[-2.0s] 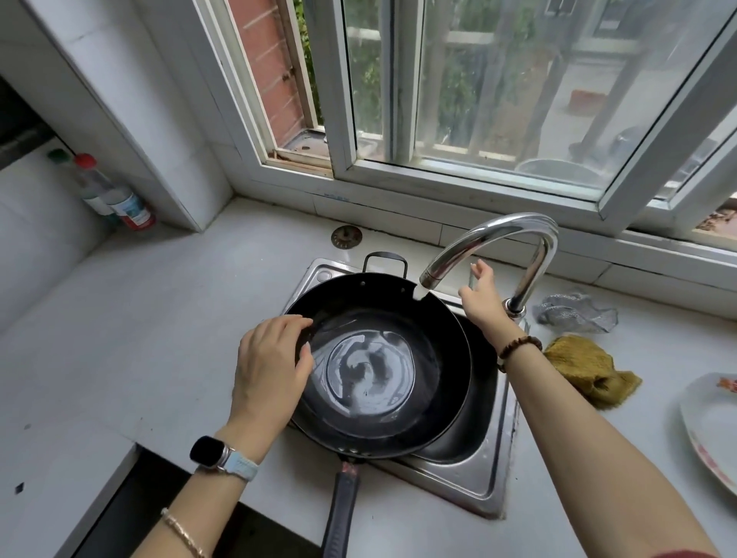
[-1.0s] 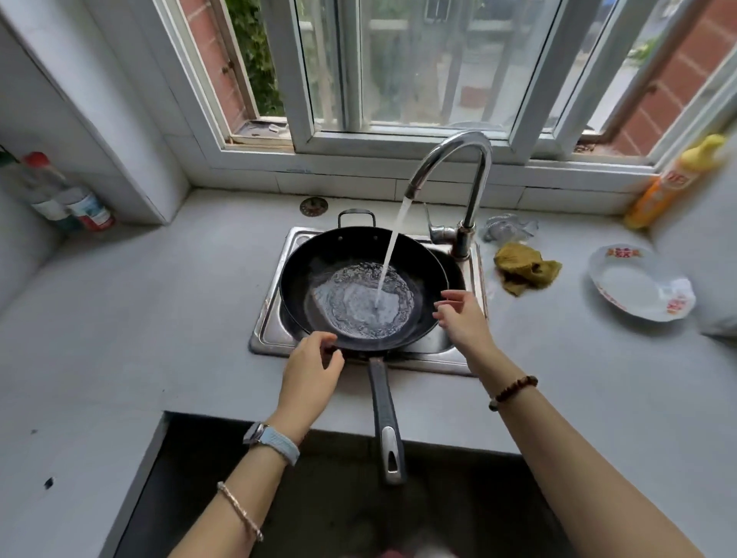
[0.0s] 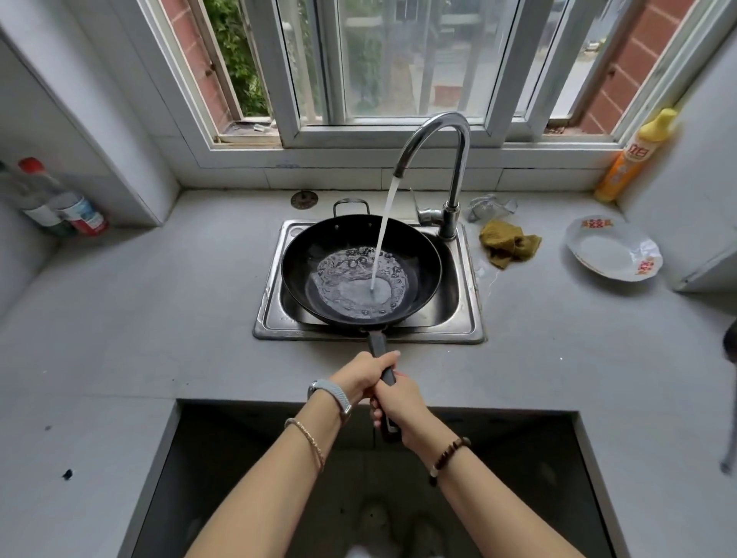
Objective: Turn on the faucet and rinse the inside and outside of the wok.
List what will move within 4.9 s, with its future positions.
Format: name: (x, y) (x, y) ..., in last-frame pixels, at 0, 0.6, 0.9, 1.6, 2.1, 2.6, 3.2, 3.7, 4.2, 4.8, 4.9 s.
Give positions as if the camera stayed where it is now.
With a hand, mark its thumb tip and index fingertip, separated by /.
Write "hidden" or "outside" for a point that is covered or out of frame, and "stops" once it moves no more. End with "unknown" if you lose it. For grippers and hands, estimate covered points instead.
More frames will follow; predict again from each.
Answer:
left hand: (399, 355)/(391, 374) (381, 348)/(379, 372) (388, 354)/(383, 377) (387, 350)/(380, 376) (392, 355)/(386, 380) (391, 352)/(381, 379) (397, 354)/(389, 378) (377, 350)/(373, 372) (396, 352)/(389, 375) (378, 349)/(371, 372) (382, 350)/(376, 375)
right hand: (372, 378)/(368, 386) (348, 384)/(354, 377) (359, 383)/(358, 386) (350, 385)/(354, 381) (366, 384)/(365, 391) (358, 387)/(355, 390) (371, 385)/(371, 391) (349, 386)/(352, 379) (374, 386)/(373, 390) (348, 386)/(351, 382) (353, 386)/(351, 385)

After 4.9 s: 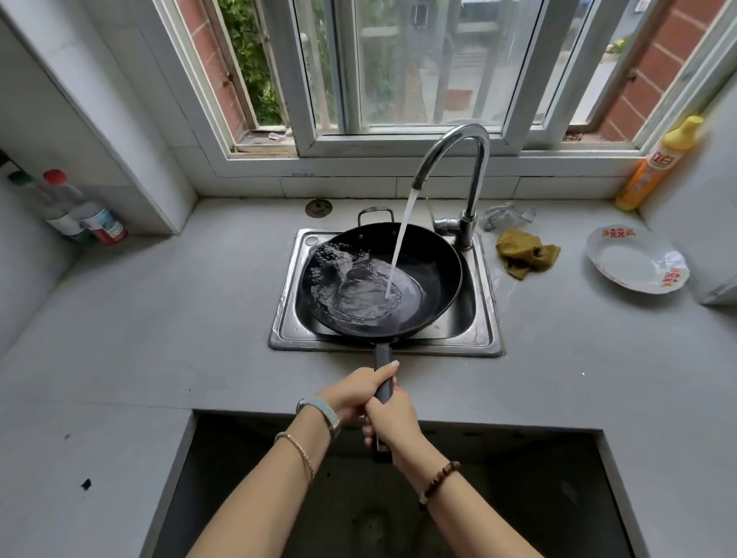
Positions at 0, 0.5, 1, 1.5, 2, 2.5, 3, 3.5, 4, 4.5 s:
black wok with long handle: (381, 282) (386, 282) (384, 283) (390, 283) (374, 271) (325, 262) (279, 218) (285, 190) (299, 188) (291, 189)
left hand: (400, 364)/(394, 390) (412, 365)/(407, 389) (402, 364)/(398, 389) (414, 367)/(409, 389) (386, 365)/(381, 384) (340, 368)/(343, 386) (317, 362)/(319, 373) (328, 368)/(316, 363) stops
right hand: (371, 401)/(369, 400) (387, 399)/(387, 408) (375, 400)/(372, 402) (395, 406)/(394, 408) (355, 382)/(359, 387) (310, 375)/(332, 392) (284, 375)/(307, 391) (305, 383)/(331, 425) (331, 399)/(341, 424) (311, 374)/(341, 418)

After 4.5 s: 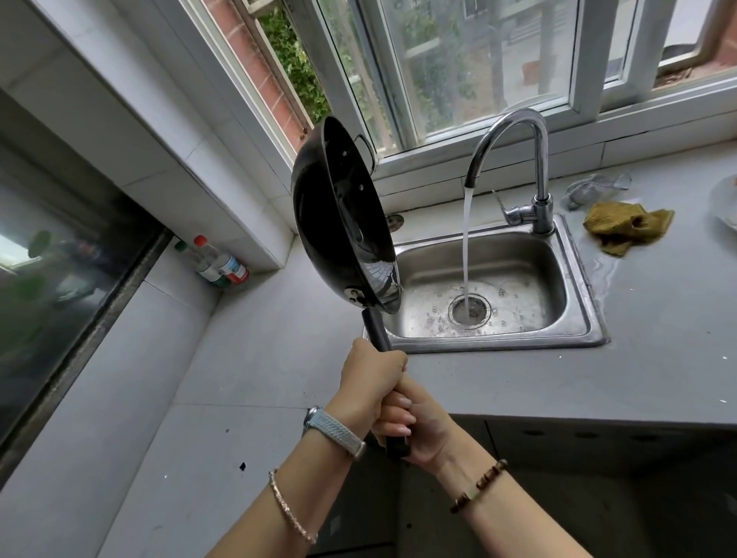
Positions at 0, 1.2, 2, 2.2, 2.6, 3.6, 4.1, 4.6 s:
black wok with long handle: (344, 216) (349, 215) (412, 257) (444, 278) (480, 287) (468, 307) stops
left hand: (402, 361)/(390, 354) (407, 363)/(393, 357) (457, 355)/(460, 371) (488, 360)/(493, 374) (521, 369)/(527, 384) (522, 395)/(515, 418) (532, 442)/(518, 449) (534, 432)/(529, 452)
right hand: (379, 365)/(406, 400) (386, 381)/(407, 406) (415, 370)/(426, 374) (443, 374)/(456, 378) (484, 389)/(487, 387) (489, 418)/(489, 420) (493, 466)/(489, 474) (495, 457)/(494, 462)

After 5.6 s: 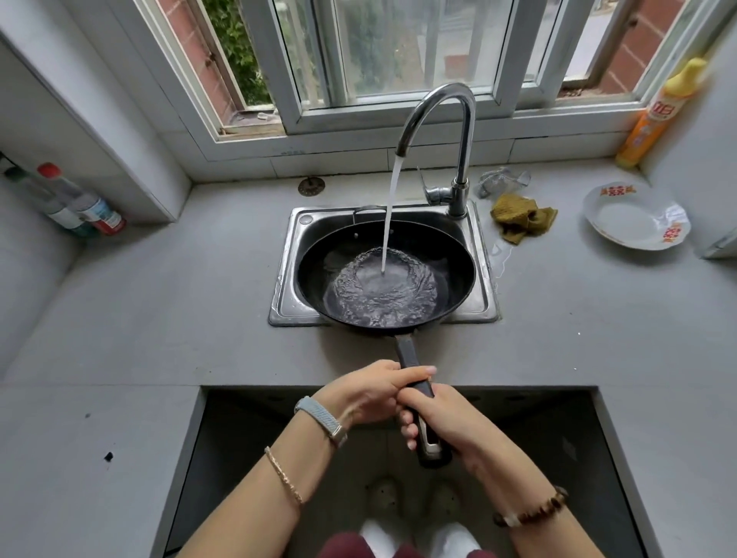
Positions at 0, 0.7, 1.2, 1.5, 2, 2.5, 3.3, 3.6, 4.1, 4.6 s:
left hand: (438, 373)/(425, 400) (435, 407)/(429, 418) (427, 367)/(417, 392) (428, 403)/(423, 416) (428, 366)/(415, 395) (425, 407)/(420, 418) (426, 374)/(415, 398) (430, 413)/(422, 422) (422, 371)/(411, 398) (425, 409)/(415, 420)
right hand: (396, 400)/(397, 411) (399, 436)/(395, 434) (380, 393)/(381, 402) (386, 431)/(382, 429) (380, 394)/(381, 402) (384, 438)/(382, 432) (381, 402)/(382, 410) (385, 444)/(382, 436) (378, 399)/(378, 413) (382, 440)/(378, 433)

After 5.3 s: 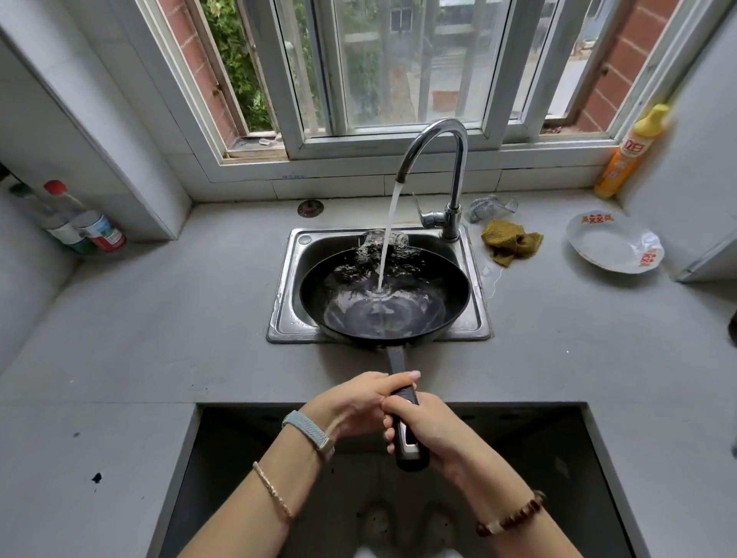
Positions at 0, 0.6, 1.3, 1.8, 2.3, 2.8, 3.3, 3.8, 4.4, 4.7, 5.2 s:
black wok with long handle: (385, 295) (386, 296) (384, 289) (364, 264) (327, 241) (313, 215) (311, 212) (291, 173) (290, 192) (297, 192) (350, 249)
left hand: (425, 378)/(414, 404) (422, 405)/(412, 418) (433, 375)/(412, 386) (417, 368)/(400, 370) (384, 360)/(367, 361) (362, 355)/(351, 353) (359, 351)/(348, 349) (342, 335)/(329, 330) (340, 345)/(326, 342) (347, 343)/(335, 341) (401, 374)/(392, 376)
right hand: (382, 408)/(380, 417) (383, 432)/(378, 433) (393, 405)/(394, 403) (380, 377)/(402, 381) (352, 367)/(376, 381) (353, 366)/(368, 382) (346, 364)/(364, 391) (328, 354)/(349, 383) (325, 363)/(348, 389) (323, 356)/(353, 385) (367, 387)/(386, 391)

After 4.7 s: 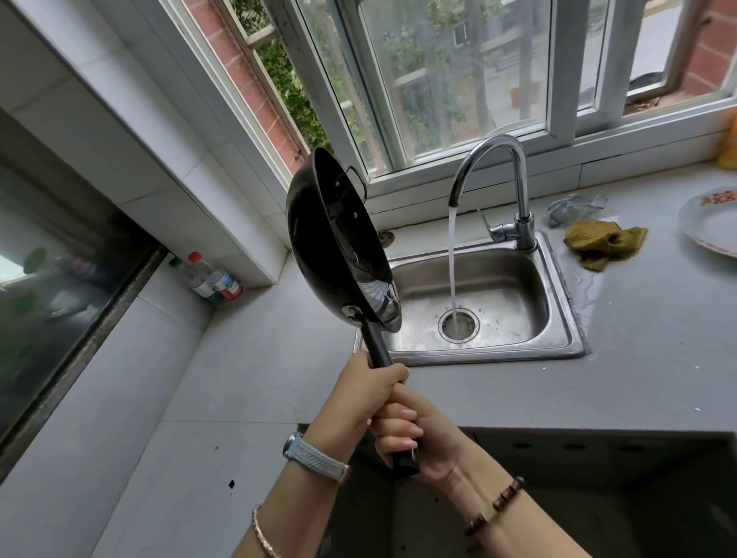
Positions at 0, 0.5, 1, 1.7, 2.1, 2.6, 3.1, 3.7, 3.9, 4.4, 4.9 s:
black wok with long handle: (342, 242) (399, 280) (431, 290) (437, 309) (448, 317) (466, 317) (468, 297) (454, 296) (437, 298) (387, 269) (356, 236)
left hand: (405, 368)/(394, 366) (464, 397)/(456, 399) (492, 406)/(476, 410) (493, 390)/(487, 407) (515, 390)/(499, 408) (539, 375)/(530, 400) (541, 369)/(548, 391) (538, 366)/(540, 398) (516, 367)/(505, 394) (463, 368)/(454, 372) (424, 353)/(407, 349)
right hand: (372, 382)/(402, 408) (427, 410)/(441, 414) (449, 416)/(465, 418) (455, 407)/(465, 398) (474, 413)/(481, 407) (497, 408)/(491, 406) (519, 408)/(517, 418) (506, 406)/(505, 411) (478, 403)/(479, 400) (423, 372)/(459, 392) unknown

